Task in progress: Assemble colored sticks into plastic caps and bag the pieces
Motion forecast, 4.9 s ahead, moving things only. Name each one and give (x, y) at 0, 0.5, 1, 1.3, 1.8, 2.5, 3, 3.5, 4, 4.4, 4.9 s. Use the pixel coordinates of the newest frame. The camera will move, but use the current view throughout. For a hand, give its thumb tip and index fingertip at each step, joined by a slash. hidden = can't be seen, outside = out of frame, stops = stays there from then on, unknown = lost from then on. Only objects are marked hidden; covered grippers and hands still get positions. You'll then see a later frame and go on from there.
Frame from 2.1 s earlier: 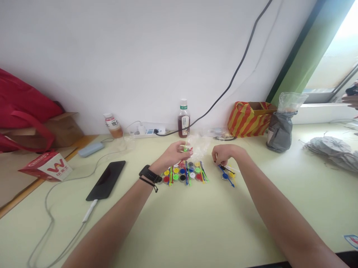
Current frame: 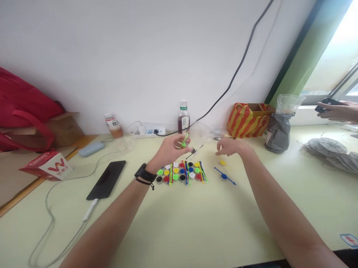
yellow cap with yellow stick: (223, 162) (226, 119) (204, 134) (198, 142) (191, 146) (188, 142) hidden hidden hidden hidden hidden
blue cap with blue stick: (224, 176) (224, 176) (224, 176) (224, 176) (224, 176) (220, 161) (224, 116) (207, 134) (198, 145) (197, 143) (193, 136)
left hand: (194, 149)/(191, 143) (191, 148)/(189, 143) (196, 152)/(194, 146) (197, 152)/(195, 145) (191, 144)/(189, 138) (209, 158)/(208, 148) (204, 161)/(198, 159) (205, 160)/(200, 157) (204, 156)/(200, 155) (203, 155)/(200, 151) (204, 155)/(201, 150)
right hand: (218, 154)/(219, 151) (226, 117)/(227, 118) (206, 130)/(207, 131) (202, 136)/(203, 137) (212, 119)/(213, 129) (219, 157)/(218, 156) (233, 106)/(234, 106) (212, 127)/(214, 129) (205, 136)/(203, 138) (206, 132)/(204, 134) (206, 127)/(204, 128)

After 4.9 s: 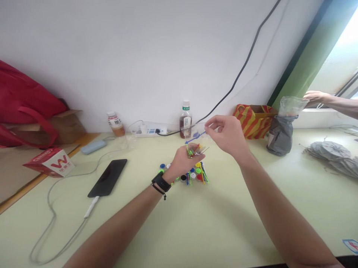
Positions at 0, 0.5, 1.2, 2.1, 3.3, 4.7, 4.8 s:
blue cap with blue stick: (196, 136) (205, 134) (204, 139) (202, 133) (197, 149) hidden hidden
left hand: (205, 156)/(203, 150) (205, 158)/(202, 149) (207, 160)/(205, 153) (206, 160)/(204, 150) (208, 159)/(204, 149) (198, 139)/(203, 133) (197, 138)/(202, 134)
right hand: (208, 127)/(206, 129) (217, 130)/(212, 130) (211, 128)/(212, 129) (213, 121)/(212, 123) (203, 134)/(206, 138) (201, 149)/(205, 150) (203, 145)/(205, 147)

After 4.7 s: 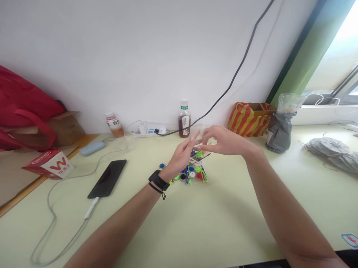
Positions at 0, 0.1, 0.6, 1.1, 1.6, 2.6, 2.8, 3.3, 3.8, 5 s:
clear plastic zip bag: (197, 149) (197, 147) (194, 147) (195, 142) (189, 144) (187, 146) stops
left hand: (196, 138)/(201, 132) (195, 137)/(201, 133) (192, 134)/(198, 133) (188, 133)/(190, 135) (181, 133)/(183, 129) (177, 136)/(178, 134) (179, 138)/(179, 133) (178, 136)/(178, 134) (180, 137)/(179, 136) (180, 139)/(179, 138)
right hand: (199, 148)/(204, 149) (202, 144)/(203, 146) (200, 147)/(193, 140) (203, 134)/(201, 121) (199, 133)/(196, 130) (197, 135)/(195, 135) stops

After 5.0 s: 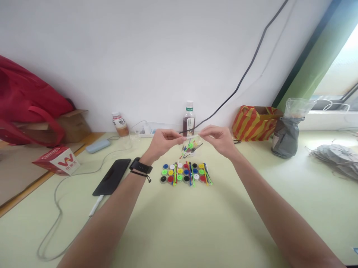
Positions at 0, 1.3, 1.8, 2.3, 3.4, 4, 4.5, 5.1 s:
clear plastic zip bag: (191, 145) (197, 159) (200, 158) hidden (259, 152) stops
left hand: (186, 140)/(184, 139) (194, 152)/(191, 154) (194, 150)/(189, 152) (187, 149)/(184, 150) (199, 186)/(195, 164) (192, 181)/(196, 168) (194, 183)/(197, 169) (197, 184)/(201, 182)
right hand: (202, 135)/(200, 137) (199, 152)/(202, 156) (205, 148)/(206, 152) (239, 142)/(244, 144) (206, 173)/(200, 160) (212, 174)/(208, 174) (216, 174)/(215, 176) (218, 173)/(218, 174)

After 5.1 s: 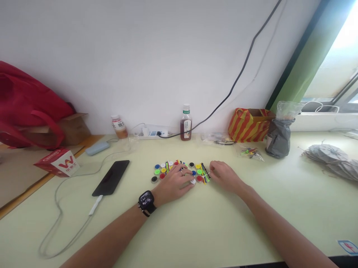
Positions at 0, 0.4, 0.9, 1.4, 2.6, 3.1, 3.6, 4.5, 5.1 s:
white plastic stick: hidden hidden (211, 169) (208, 163) (198, 176) (194, 177) (197, 175) (197, 177) (197, 179)
left hand: (192, 184)/(197, 182) (194, 187)/(198, 185) (195, 185)/(196, 182) (197, 181)/(197, 179) (199, 183)/(199, 177) (197, 181)/(196, 174) (196, 180)/(196, 175) (196, 181)/(197, 179) (197, 183)/(198, 181)
right hand: (214, 173)/(214, 174) (215, 175)/(218, 177) (212, 169)/(217, 175) (210, 166)/(209, 169) (202, 170)/(204, 173) (203, 172)/(205, 175) (202, 172)/(204, 175) (201, 174)/(203, 177) (200, 174)/(202, 177)

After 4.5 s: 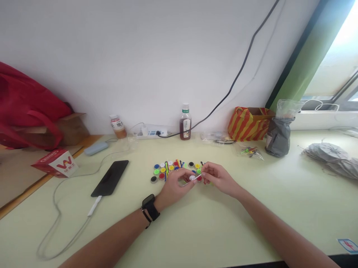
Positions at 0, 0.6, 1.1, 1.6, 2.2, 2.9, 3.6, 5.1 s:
white plastic cap: (192, 178) (193, 180) (192, 180) (192, 181) (193, 181) (192, 179) (192, 179) (228, 161)
white plastic stick: (197, 177) (197, 179) (196, 178) (197, 179) (197, 179) (197, 178) (196, 178) (230, 161)
right hand: (201, 173)/(202, 176) (200, 174)/(202, 177) (200, 174)/(201, 177) (200, 174)/(202, 178) (200, 175)/(201, 178) (201, 174)/(203, 176) (200, 175)/(201, 177) (208, 181)/(213, 182)

